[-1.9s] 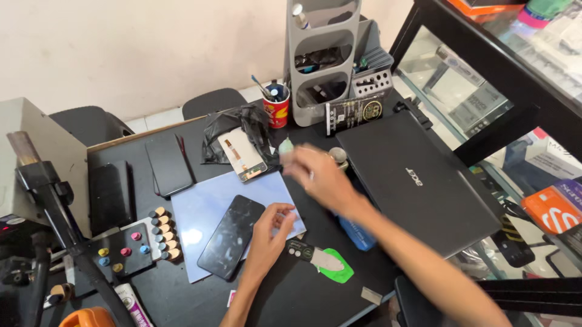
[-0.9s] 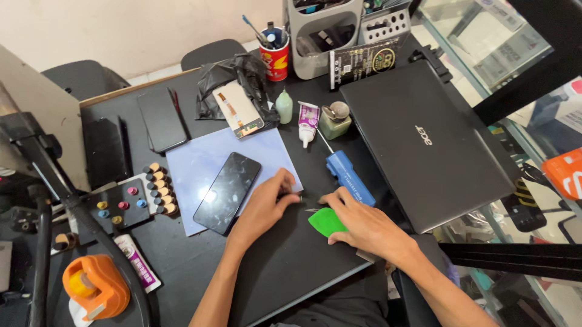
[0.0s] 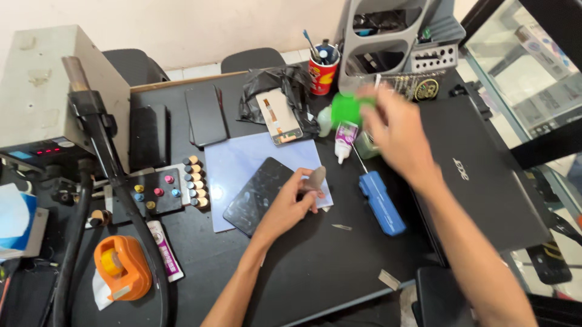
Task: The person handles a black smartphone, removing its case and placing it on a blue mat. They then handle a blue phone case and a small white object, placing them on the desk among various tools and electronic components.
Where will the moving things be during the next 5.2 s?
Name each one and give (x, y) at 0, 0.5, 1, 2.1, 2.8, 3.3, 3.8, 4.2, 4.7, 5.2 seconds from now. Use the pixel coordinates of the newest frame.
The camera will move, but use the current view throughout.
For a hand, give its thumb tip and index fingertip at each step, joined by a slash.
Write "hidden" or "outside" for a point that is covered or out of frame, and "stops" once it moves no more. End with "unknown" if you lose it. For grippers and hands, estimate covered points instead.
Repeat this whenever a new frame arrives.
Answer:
metal pry blade with black label: (312, 183) (316, 190) (315, 189) (305, 188) (295, 186) (296, 190) (299, 190) (301, 191) (305, 192) (330, 215)
green plastic pry pick: (348, 110) (323, 52) stops
small white scrap: (325, 210) (325, 210) (325, 210) (325, 210) (336, 209) (335, 215) (336, 215) (336, 217) hidden hidden
left hand: (316, 194)/(318, 177) (325, 200)/(321, 187) (329, 200)/(322, 189) (314, 180)/(312, 175) (301, 169)/(303, 175) (304, 173)/(305, 177) (306, 174)/(308, 179) (308, 175)/(309, 179) (312, 177)/(314, 180) (339, 201)/(339, 203)
right hand: (364, 111)/(361, 97) (326, 48)/(332, 39) (343, 53)/(341, 44) (360, 193)/(354, 183) (336, 227)/(335, 214) (347, 210)/(339, 197) (340, 210)/(342, 206) (341, 213)/(341, 209) (334, 216)/(339, 211) (397, 233)/(398, 230)

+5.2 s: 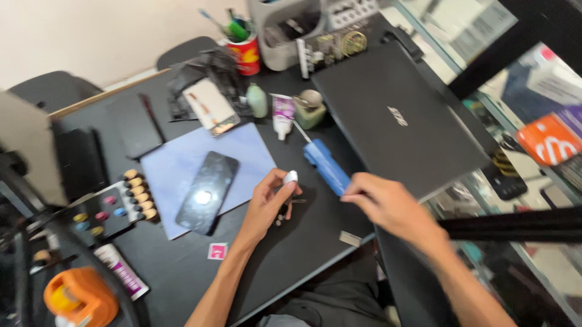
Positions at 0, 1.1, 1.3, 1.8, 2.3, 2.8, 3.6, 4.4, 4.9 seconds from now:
blue smartphone with black screen: (207, 193) (207, 193) (207, 193) (207, 193) (207, 193) (211, 189) (220, 204) (180, 226) (173, 236)
metal pry blade with black label: (286, 198) (325, 218) (300, 210) (263, 194) (268, 196) (296, 164) (277, 151) (253, 190) (278, 199)
left hand: (291, 182)/(292, 184) (333, 207)/(330, 207) (301, 195)/(296, 192) (242, 184)/(247, 180) (247, 199)/(253, 193) (245, 190)/(229, 177) (217, 195)/(206, 158) (129, 204)/(158, 164) (115, 213)/(149, 165)
right hand: (348, 198)/(350, 195) (461, 213)/(461, 230) (371, 217)/(372, 209) (259, 202)/(262, 199) (270, 201)/(272, 201) (298, 165)/(295, 175) (277, 150)/(264, 146) (219, 208)/(212, 195) (241, 224)/(243, 214)

